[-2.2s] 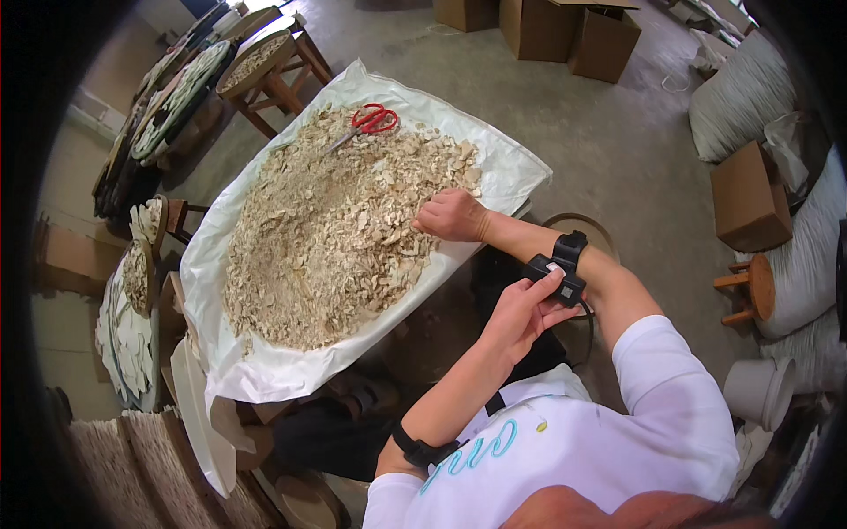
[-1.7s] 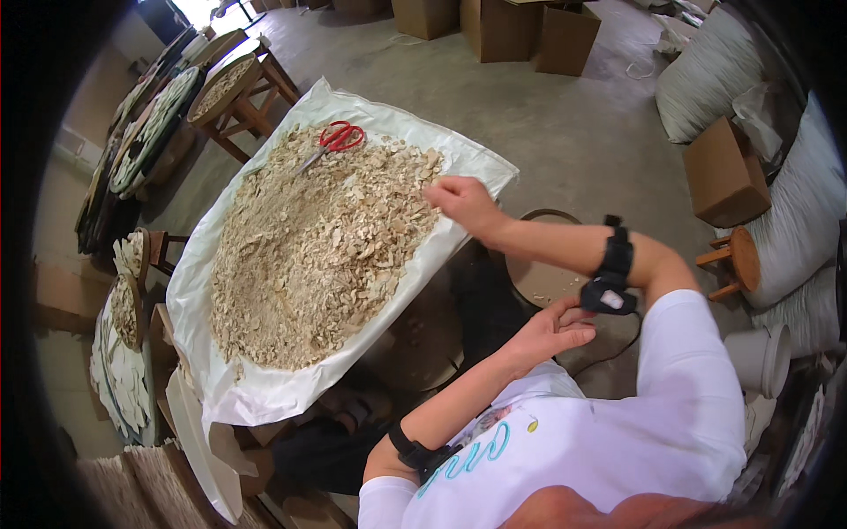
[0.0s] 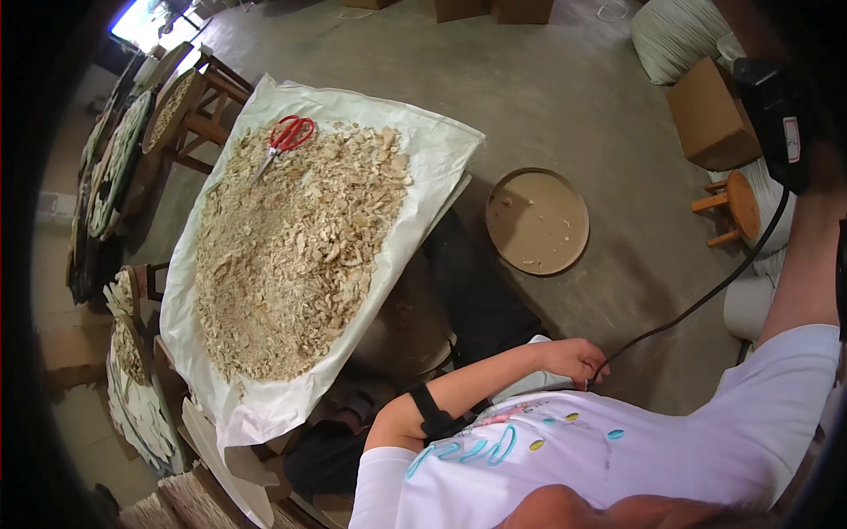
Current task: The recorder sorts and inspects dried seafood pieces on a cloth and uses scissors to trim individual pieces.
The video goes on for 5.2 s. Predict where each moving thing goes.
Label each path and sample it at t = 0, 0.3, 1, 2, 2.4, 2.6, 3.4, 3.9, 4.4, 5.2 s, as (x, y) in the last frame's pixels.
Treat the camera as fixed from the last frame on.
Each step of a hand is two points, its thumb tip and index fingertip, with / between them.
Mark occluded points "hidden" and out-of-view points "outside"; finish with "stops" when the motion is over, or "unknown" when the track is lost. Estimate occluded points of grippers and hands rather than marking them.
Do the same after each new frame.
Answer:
small white dried seafood pieces: hidden hidden hidden hidden hidden (395, 107) (358, 300) (348, 308) (339, 316) (335, 315)
left hand: (598, 377)/(605, 376) (625, 364)/(619, 370) (505, 327)/(515, 312) (408, 314)/(422, 306) (408, 314)/(421, 306) (409, 314)/(421, 306) (347, 291)/(370, 281) (349, 306)/(367, 296) (327, 306)/(339, 295) (324, 300)/(334, 291)

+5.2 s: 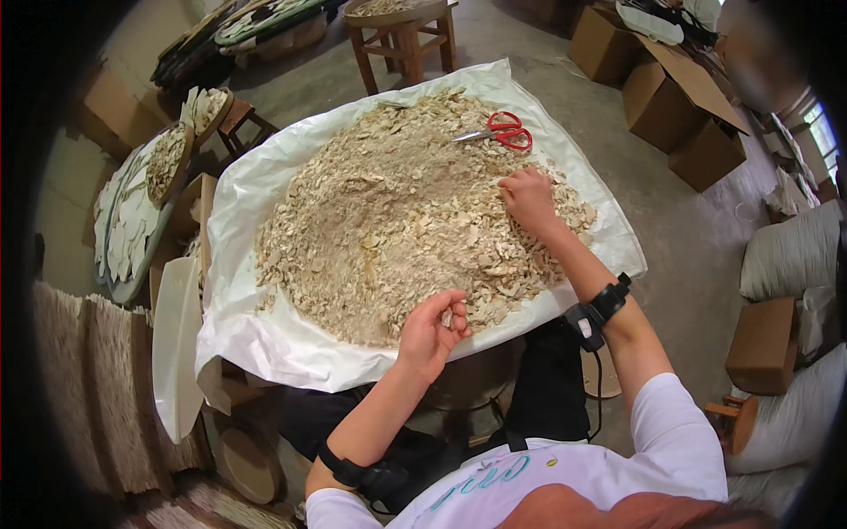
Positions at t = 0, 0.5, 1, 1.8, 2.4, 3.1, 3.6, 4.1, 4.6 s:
small white dried seafood pieces: (446, 317) (426, 310) (421, 302) (629, 325) (618, 343) (442, 387) hidden hidden hidden
left hand: (445, 296)/(461, 295) (412, 290)/(438, 282) (393, 281)/(425, 271) (413, 289)/(447, 283) (418, 291)/(453, 290) (419, 372)/(444, 365) (301, 471)/(311, 466) (329, 383)/(322, 354) (498, 334)/(514, 315)
right hand: (503, 188)/(504, 190) (500, 199)/(492, 198) (452, 284)/(446, 270) (639, 313)/(631, 312) (627, 338)/(618, 329) (553, 344)/(526, 330) (524, 347)/(512, 340) (540, 300)/(560, 267) (520, 306)/(544, 254)

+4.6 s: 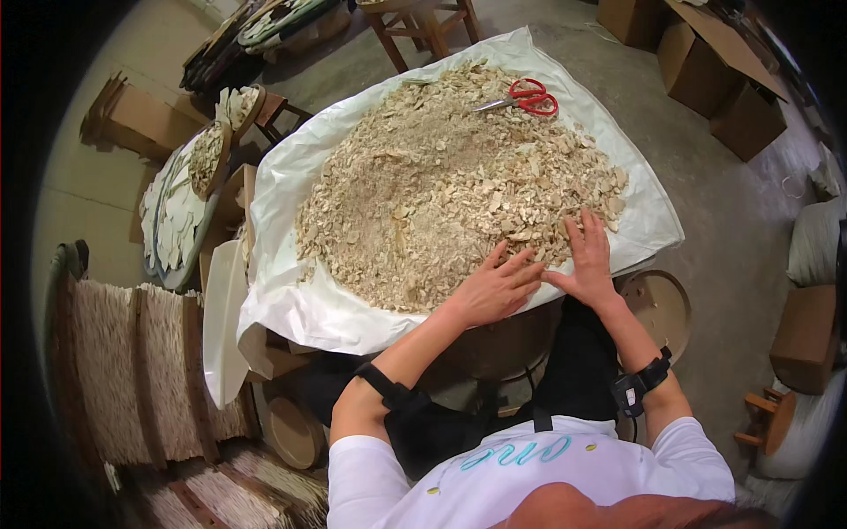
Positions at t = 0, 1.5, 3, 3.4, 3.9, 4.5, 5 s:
left hand: (525, 300)/(541, 281) (424, 259)/(435, 245) (444, 276)/(450, 261) (452, 277)/(456, 261) (463, 280)/(469, 266) (471, 283)/(479, 271) (470, 284)/(478, 272)
right hand: (550, 272)/(570, 217) (547, 200)/(535, 179) (562, 241)/(558, 237) (545, 211)/(539, 200) (549, 203)/(547, 198) (558, 208)/(557, 207) (553, 221)/(549, 213)

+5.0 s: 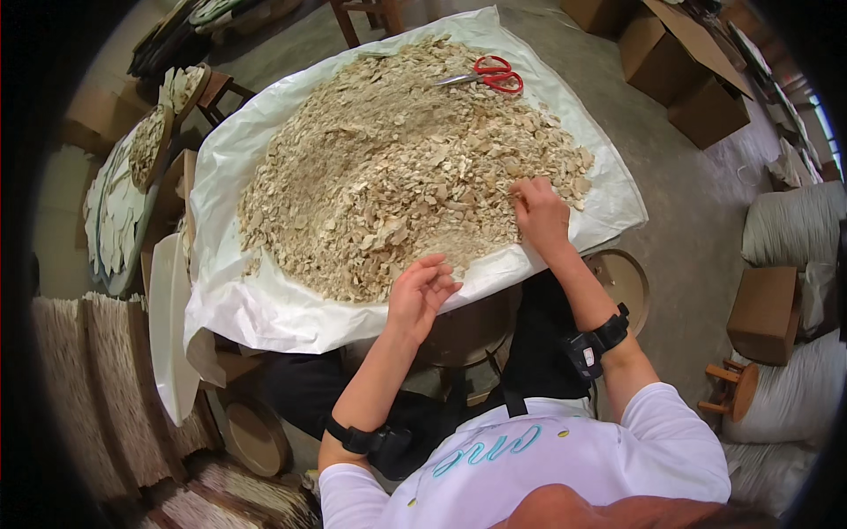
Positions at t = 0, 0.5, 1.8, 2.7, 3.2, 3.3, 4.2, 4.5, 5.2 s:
small bunch of dried seafood scraps: hidden hidden hidden (467, 256) (450, 275) (451, 276) (450, 272) (450, 270) (440, 276)
right hand: (518, 201)/(514, 192) (494, 217)/(495, 215) (502, 208)/(502, 201) (480, 247)/(478, 240) (501, 207)/(500, 204) (502, 207)/(502, 204) (466, 252)/(463, 243) (521, 197)/(522, 194) (445, 259)/(442, 246)

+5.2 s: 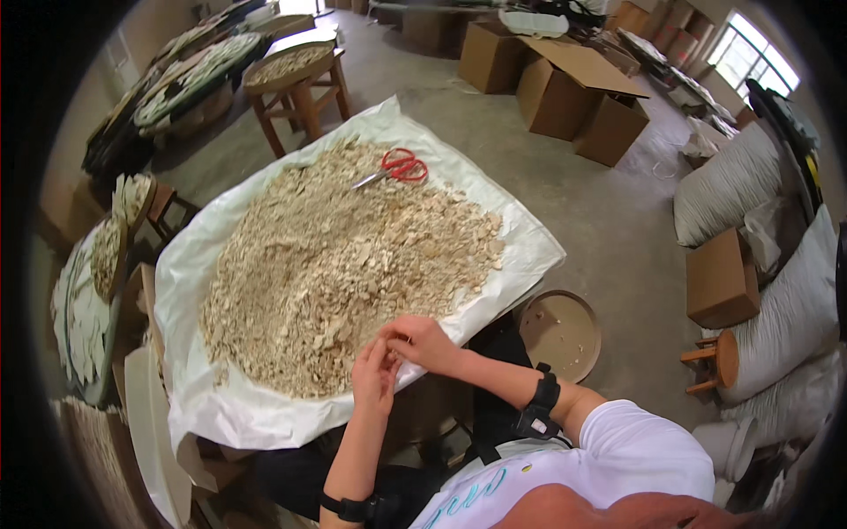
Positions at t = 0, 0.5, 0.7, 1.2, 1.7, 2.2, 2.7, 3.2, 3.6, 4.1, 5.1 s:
right hand: (391, 340)/(386, 329) (397, 334)/(393, 333) (422, 306)/(419, 302) (415, 266)/(413, 261) (408, 266)/(412, 264) (413, 273)/(415, 279) (397, 315)/(398, 311) (412, 262)/(406, 248) (407, 262)/(406, 250) (417, 250)/(416, 252) (412, 258)/(410, 260)

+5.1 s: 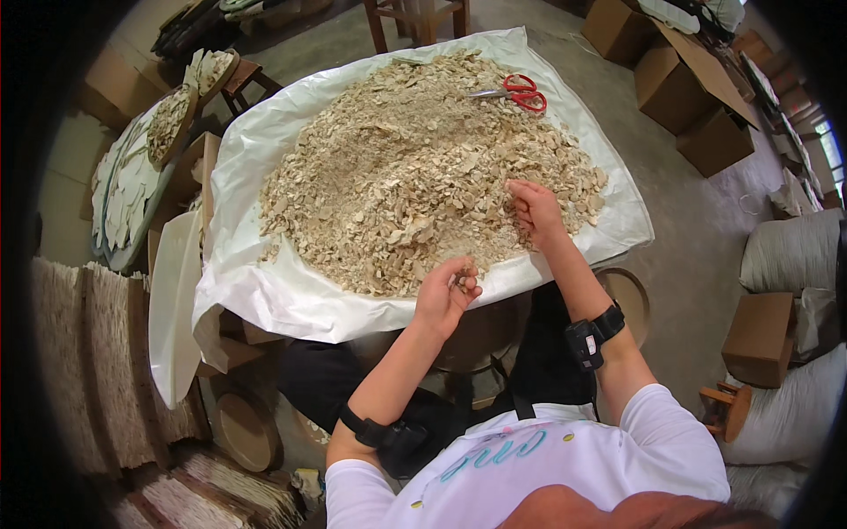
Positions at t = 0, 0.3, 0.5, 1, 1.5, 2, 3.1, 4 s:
thin tan dried seafood flake: hidden hidden hidden (493, 189) (496, 197) (478, 211) (470, 242) (472, 248)
left hand: (461, 260)/(468, 259) (463, 260)/(470, 258) (462, 260)/(469, 258) (464, 260)/(471, 258) (460, 252)/(467, 251) (458, 243)/(463, 238) (464, 245)/(463, 250) (466, 249)/(469, 254)
right hand: (512, 185)/(508, 187) (509, 189)/(507, 185) (497, 193)/(497, 186) (498, 184)/(497, 182) (507, 197)/(508, 205) (493, 212)/(499, 225) (479, 241)/(484, 241) (478, 247)/(481, 243)

